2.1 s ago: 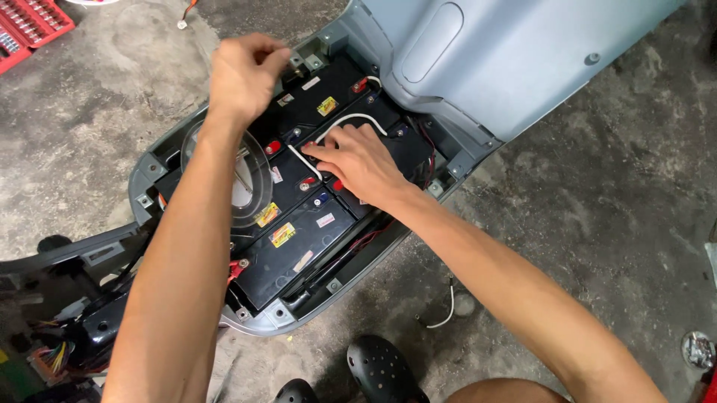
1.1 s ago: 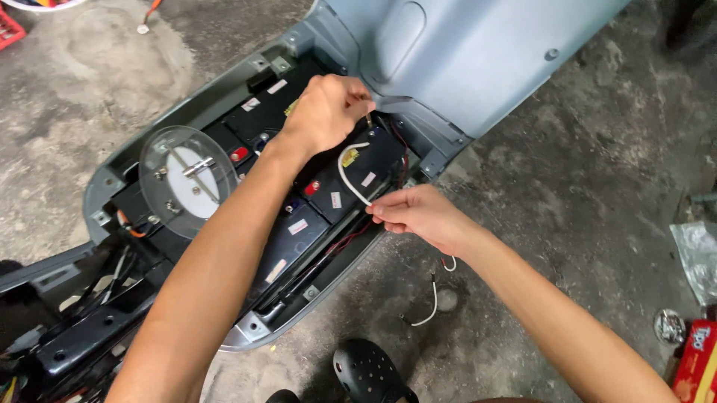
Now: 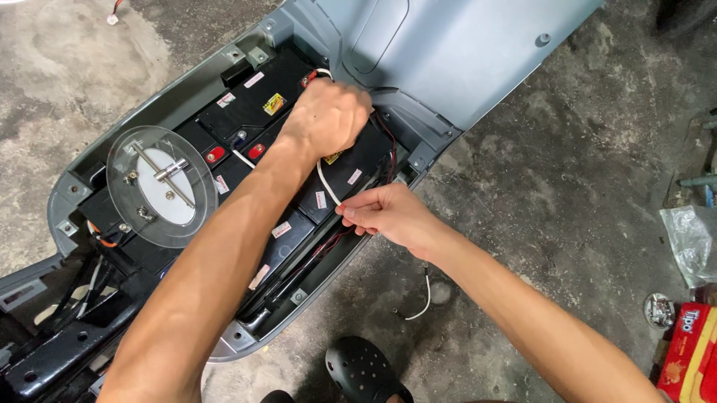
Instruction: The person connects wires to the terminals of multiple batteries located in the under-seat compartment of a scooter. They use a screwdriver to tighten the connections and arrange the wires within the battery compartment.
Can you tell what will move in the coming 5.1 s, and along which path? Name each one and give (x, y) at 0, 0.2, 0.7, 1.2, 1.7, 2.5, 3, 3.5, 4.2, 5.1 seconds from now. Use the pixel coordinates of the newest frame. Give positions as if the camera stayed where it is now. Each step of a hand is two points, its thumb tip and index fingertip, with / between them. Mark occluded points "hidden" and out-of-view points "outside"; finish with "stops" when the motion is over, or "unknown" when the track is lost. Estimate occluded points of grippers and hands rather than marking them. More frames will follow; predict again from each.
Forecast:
long white jumper wire: (325, 182) (327, 188) (325, 189) (328, 190) (326, 190) (323, 187) (309, 184) (287, 181) (408, 283) (498, 370)
small metal screwdriver: hidden hidden hidden hidden hidden hidden hidden (280, 84) (394, 171) (443, 265)
left hand: (360, 114)/(355, 113) (378, 122)/(359, 108) (356, 115)/(356, 111) (362, 110)/(358, 106) (362, 121)/(365, 110) (347, 126)/(346, 105) (327, 108)/(325, 96) (270, 76)/(274, 87) (428, 171)/(420, 162) (477, 280)/(477, 268)
right hand: (347, 214)/(340, 212) (345, 213)/(339, 212) (346, 213)/(338, 212) (344, 213)/(339, 211) (340, 213)/(334, 211) (333, 213)/(327, 208) (292, 220)/(289, 219) (329, 219)/(324, 210) (417, 294)/(420, 266) (467, 290)/(487, 287)

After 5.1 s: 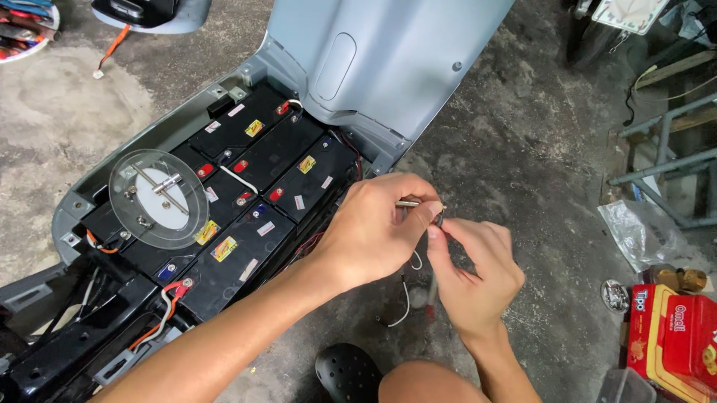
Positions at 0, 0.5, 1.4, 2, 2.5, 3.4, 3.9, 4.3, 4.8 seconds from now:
long white jumper wire: (437, 222) (431, 252) (414, 249) (378, 267) (384, 264) stops
small metal screwdriver: (408, 204) (391, 185) (302, 151) (244, 129) hidden hidden hidden hidden hidden
left hand: (433, 209)/(433, 203) (413, 187)/(416, 183) (322, 144)/(321, 147) (271, 125)/(265, 129) (149, 194)/(142, 178) (197, 152)/(198, 147) (286, 97)/(283, 92) (286, 102)/(285, 95) (285, 107)/(281, 106)
right hand: (432, 229)/(445, 222) (456, 224)/(460, 213) (442, 229)/(436, 229) (407, 264)/(407, 266) (403, 260)/(407, 246) (315, 135)/(312, 119) stops

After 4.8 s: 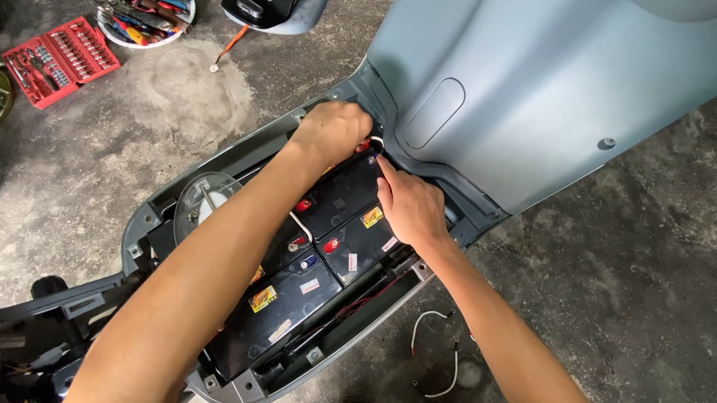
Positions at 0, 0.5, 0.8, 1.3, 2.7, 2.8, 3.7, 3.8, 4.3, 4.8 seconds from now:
left hand: (357, 138)/(354, 134) (364, 138)/(363, 134) (358, 137)/(355, 136) (368, 144)/(367, 145) (364, 144)/(363, 145) (370, 148)/(364, 149) (368, 153)/(366, 145) (365, 155)/(366, 142) (274, 196)/(276, 185) (215, 232)/(202, 209)

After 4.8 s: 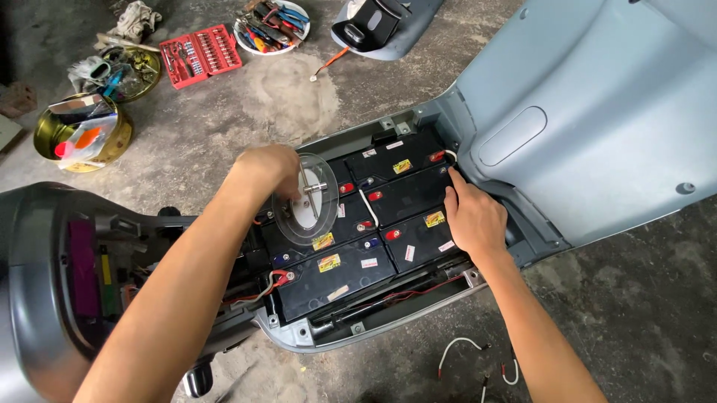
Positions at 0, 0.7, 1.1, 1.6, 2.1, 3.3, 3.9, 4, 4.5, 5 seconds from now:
left hand: (295, 199)/(288, 180) (443, 157)/(443, 154) (443, 160)/(444, 157) (442, 160)/(443, 162) (453, 166)/(449, 165) (450, 169)/(443, 170) (449, 167)/(437, 169) (446, 167)/(437, 170) (433, 163)/(437, 159) (399, 146)/(394, 141)
right hand: (450, 189)/(452, 169) (452, 186)/(454, 168) (451, 187)/(453, 167) (451, 187)/(453, 165) (452, 187)/(454, 182) (453, 185)/(456, 185) (452, 184)/(457, 178) (453, 184)/(458, 172) (453, 183)/(458, 165) (455, 184)/(464, 160)

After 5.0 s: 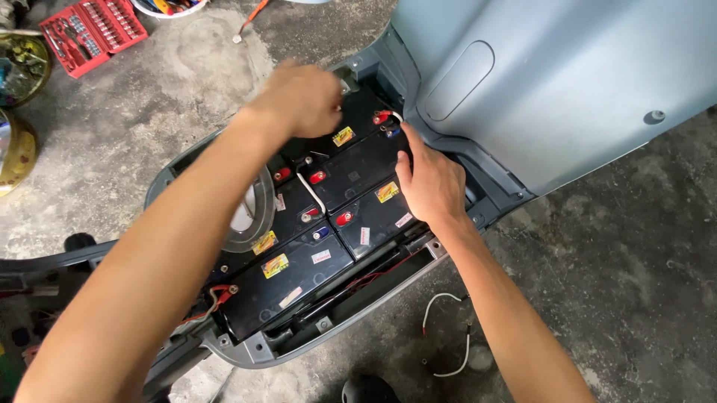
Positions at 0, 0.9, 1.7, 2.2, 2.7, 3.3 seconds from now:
short white jumper wire: (397, 115) hidden (427, 263) (468, 308) (445, 352) (484, 307)
small metal screwdriver: hidden (206, 187) (225, 234) (255, 240) (373, 320) (343, 308)
left hand: (332, 120)/(327, 114) (220, 200)/(211, 183) (237, 245)/(232, 237) (271, 250)/(266, 238) (394, 336)/(403, 321) (371, 314)/(378, 311)
right hand: (403, 153)/(409, 124) (376, 156)/(380, 147) (437, 276)/(436, 267) (476, 308)/(492, 300) (475, 343)/(503, 323) (499, 301)/(499, 293)

